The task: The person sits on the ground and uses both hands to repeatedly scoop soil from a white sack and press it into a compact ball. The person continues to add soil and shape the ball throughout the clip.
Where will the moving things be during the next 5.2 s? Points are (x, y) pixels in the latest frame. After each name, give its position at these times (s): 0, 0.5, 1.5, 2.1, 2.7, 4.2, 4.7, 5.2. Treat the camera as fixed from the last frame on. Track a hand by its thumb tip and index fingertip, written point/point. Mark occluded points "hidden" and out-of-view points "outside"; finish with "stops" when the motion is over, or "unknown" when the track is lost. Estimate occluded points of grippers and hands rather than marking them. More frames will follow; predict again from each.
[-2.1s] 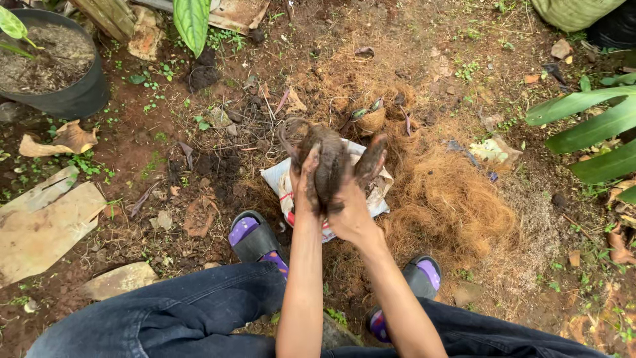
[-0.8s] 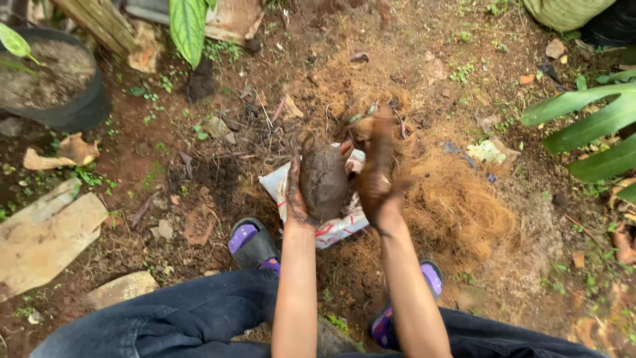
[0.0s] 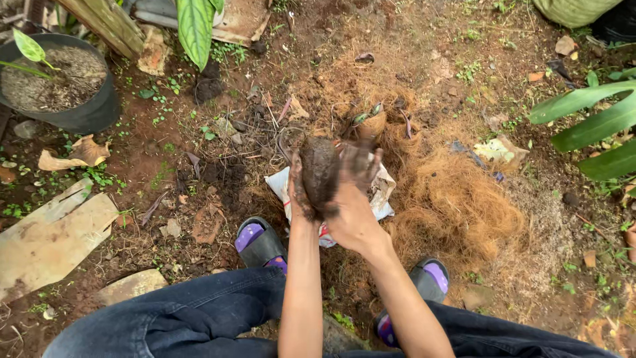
dark soil ball with a small plant: (320, 174) (337, 189) (339, 182) (341, 181) (355, 185) (346, 173) (345, 177) (343, 172)
left hand: (301, 165)/(313, 144) (321, 173)/(316, 154) (320, 168)/(315, 145) (332, 164)/(318, 155) (268, 159)/(284, 133) (325, 163)/(323, 151) (321, 157)/(325, 139) (310, 159)/(321, 149)
right hand: (333, 196)/(352, 151) (381, 178)/(361, 140) (385, 168)/(368, 140) (396, 169)/(373, 138) (375, 174)/(366, 160) (364, 167)/(363, 140) (365, 166)/(360, 136) (387, 178)/(373, 142)

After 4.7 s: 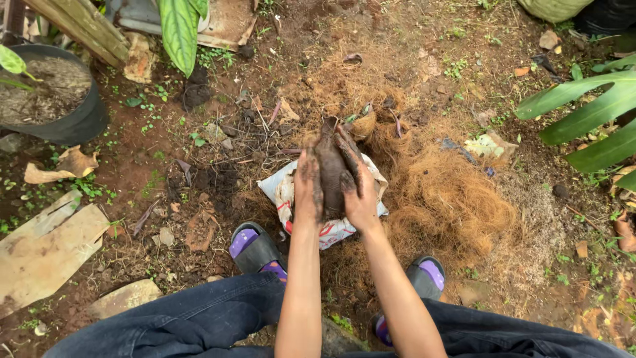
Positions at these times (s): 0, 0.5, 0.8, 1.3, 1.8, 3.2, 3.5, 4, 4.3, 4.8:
dark soil ball with a small plant: (331, 174) (329, 169) (327, 177) (325, 178) (322, 173) (296, 176) (298, 176) (307, 179) (311, 181) (319, 183)
left hand: (305, 156)/(310, 136) (295, 158)/(307, 146) (296, 158)/(308, 148) (280, 172)/(289, 160) (287, 166)/(297, 151) (270, 164)/(279, 148) (273, 163)/(286, 149) (285, 165)/(292, 154) (293, 165)/(292, 151) (300, 163)/(298, 152)
right hand: (349, 163)/(343, 132) (372, 174)/(357, 138) (354, 175)/(340, 146) (385, 165)/(378, 130) (342, 165)/(336, 142) (345, 193)/(344, 180) (345, 183)/(342, 180) (366, 150)/(356, 163) (370, 150)/(364, 165) (337, 166)/(339, 130)

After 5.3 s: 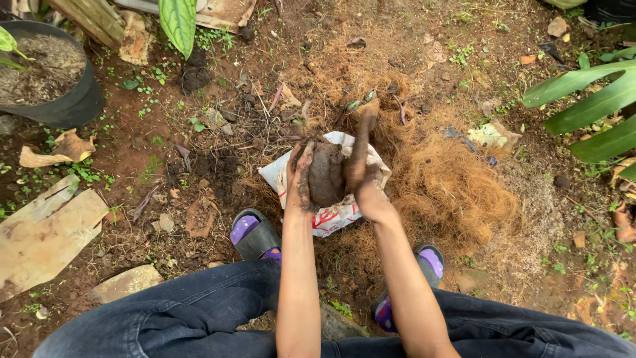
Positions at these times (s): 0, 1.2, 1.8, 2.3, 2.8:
left hand: (307, 150)/(305, 136) (297, 149)/(307, 136) (293, 142)/(297, 134) (312, 149)/(308, 141) (300, 149)/(308, 135)
right hand: (394, 166)/(386, 114) (346, 172)/(343, 138) (338, 184)/(335, 170) (352, 164)/(346, 135) (347, 163)/(340, 163)

